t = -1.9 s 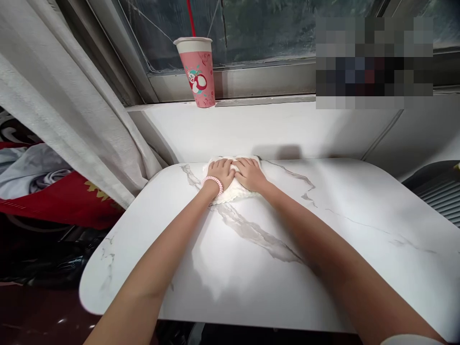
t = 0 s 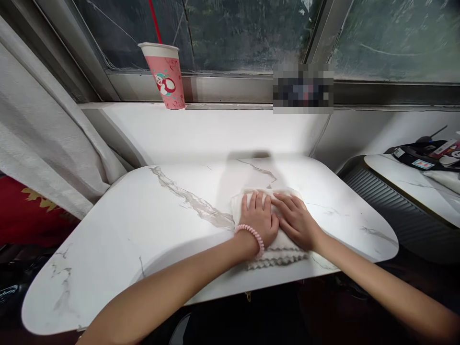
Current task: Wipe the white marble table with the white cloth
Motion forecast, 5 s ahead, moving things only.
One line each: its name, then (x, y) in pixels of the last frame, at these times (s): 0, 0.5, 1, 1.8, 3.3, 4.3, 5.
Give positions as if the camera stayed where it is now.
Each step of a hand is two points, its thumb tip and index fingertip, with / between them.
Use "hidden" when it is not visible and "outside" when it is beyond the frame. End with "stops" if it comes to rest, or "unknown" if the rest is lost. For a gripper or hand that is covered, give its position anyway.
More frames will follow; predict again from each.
white cloth: (270, 228) (246, 177) (247, 168) (282, 188) (273, 173) (293, 222) (262, 218)
left hand: (273, 213)/(269, 198) (248, 167)/(246, 162) (250, 161)/(248, 156) (282, 180)/(275, 171) (275, 163)/(271, 159) (294, 213)/(287, 195) (263, 208)/(260, 192)
right hand: (276, 216)/(266, 200) (252, 169)/(246, 162) (255, 163)/(252, 156) (286, 177)/(279, 171) (278, 161)/(273, 158) (296, 208)/(288, 195) (267, 201)/(259, 192)

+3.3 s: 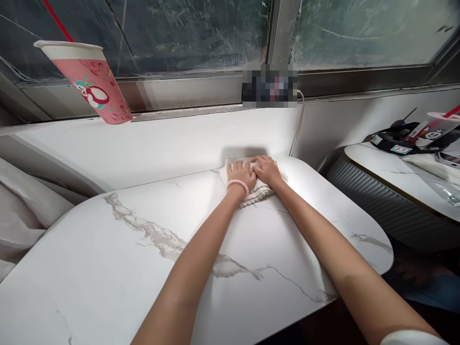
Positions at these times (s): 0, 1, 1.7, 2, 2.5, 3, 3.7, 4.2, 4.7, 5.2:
white cloth: (253, 180) (277, 241) (241, 241) (229, 197) (220, 183) (212, 190) (221, 300) (198, 264) (187, 201) (186, 191)
left hand: (253, 170)/(249, 164) (276, 230)/(268, 208) (240, 229)/(237, 208) (227, 189)/(227, 179) (215, 173)/(217, 167) (209, 183)/(210, 175) (220, 279)/(218, 244) (194, 250)/(196, 225) (182, 188)/(188, 181) (179, 179)/(182, 172)
right hand: (256, 166)/(251, 163) (278, 224)/(268, 207) (243, 221)/(236, 208) (231, 185)/(227, 180) (219, 170)/(216, 167) (216, 179)/(211, 175) (221, 272)/(211, 246) (198, 244)/(194, 227) (188, 187)/(186, 183) (185, 181)/(186, 176)

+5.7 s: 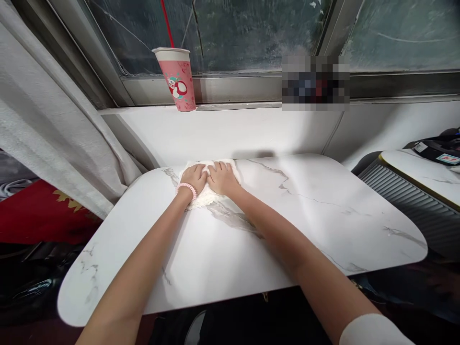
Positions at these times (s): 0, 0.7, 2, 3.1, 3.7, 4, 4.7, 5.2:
white cloth: (209, 183) (202, 261) (178, 180) (161, 287) (192, 200) (199, 180) (220, 181) (228, 231)
left hand: (205, 171)/(206, 167) (198, 237)/(202, 217) (174, 167)/(177, 163) (156, 259)/(159, 232) (188, 185)/(188, 180) (196, 169)/(196, 165) (218, 171)/(213, 161) (226, 215)/(222, 201)
right hand: (209, 176)/(210, 169) (200, 252)/(198, 224) (178, 169)/(176, 167) (160, 277)/(157, 252) (193, 191)/(186, 184) (201, 174)/(195, 168) (223, 176)/(216, 170) (233, 225)/(224, 212)

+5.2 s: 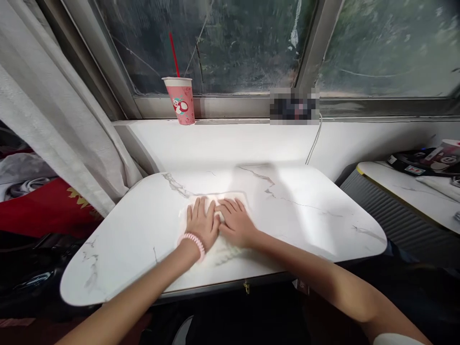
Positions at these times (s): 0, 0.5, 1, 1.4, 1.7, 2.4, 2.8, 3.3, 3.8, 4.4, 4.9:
white cloth: (216, 228) (235, 245) (242, 195) (242, 181) (247, 177) (263, 208) (294, 238) (295, 208) (274, 179) (277, 182) (307, 223)
left hand: (215, 214)/(213, 202) (238, 229)/(236, 211) (243, 183)/(240, 176) (243, 170)/(241, 166) (249, 168)/(246, 164) (264, 198)/(259, 186) (300, 227)/(290, 209) (299, 198)/(293, 187) (277, 169)/(273, 165) (281, 173)/(276, 167) (313, 214)/(304, 199)
right hand: (221, 222)/(214, 211) (239, 224)/(233, 210) (245, 179)/(240, 176) (244, 168)/(240, 164) (251, 167)/(246, 164) (267, 195)/(260, 187) (300, 222)/(289, 208) (302, 196)/(293, 189) (279, 169)/(273, 165) (283, 172)/(277, 168) (315, 211)/(306, 201)

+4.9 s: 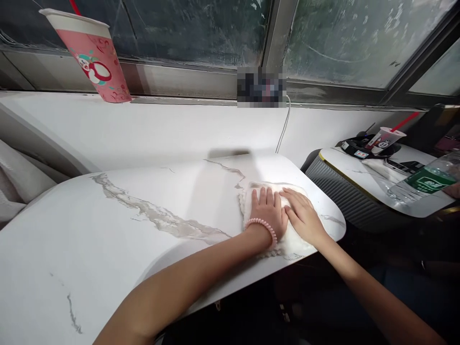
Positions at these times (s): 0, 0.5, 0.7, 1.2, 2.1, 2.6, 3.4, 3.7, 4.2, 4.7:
white cloth: (279, 218) (255, 234) (242, 208) (224, 172) (207, 183) (206, 275) (182, 187) (179, 176) (165, 176) (169, 194)
left hand: (284, 208)/(276, 192) (258, 220)/(253, 201) (245, 198)/(242, 185) (223, 163)/(224, 158) (205, 176)/(205, 168) (211, 258)/(212, 230) (178, 177)/(184, 169) (177, 166)/(182, 161) (161, 166)/(165, 161) (164, 187)/(170, 177)
right hand: (286, 205)/(277, 195) (262, 216)/(252, 201) (249, 195)/(241, 186) (227, 162)/(222, 158) (211, 174)/(206, 169) (214, 264)/(204, 231) (186, 176)/(182, 169) (184, 164)/(180, 161) (168, 165)/(164, 162) (172, 186)/(170, 178)

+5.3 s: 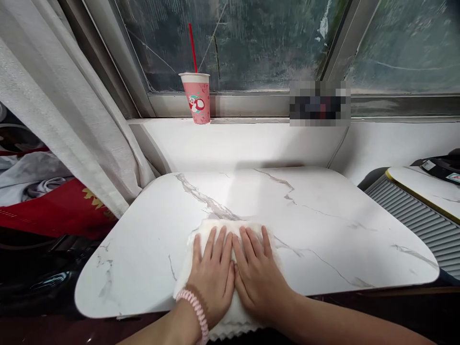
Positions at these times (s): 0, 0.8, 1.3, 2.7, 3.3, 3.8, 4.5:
white cloth: (230, 278) (212, 199) (211, 179) (205, 206) (172, 270) (186, 202) (175, 186)
left hand: (229, 264)/(234, 236) (210, 190)/(213, 182) (210, 171)/(214, 167) (201, 199)/(204, 189) (167, 256)/(177, 229) (181, 194)/(187, 186) (173, 180)/(177, 174)
right hand: (233, 270)/(230, 238) (215, 191)/(213, 183) (216, 172)/(213, 168) (205, 199)/(205, 189) (170, 265)/(176, 230) (183, 196)/(185, 187) (175, 181)/(177, 174)

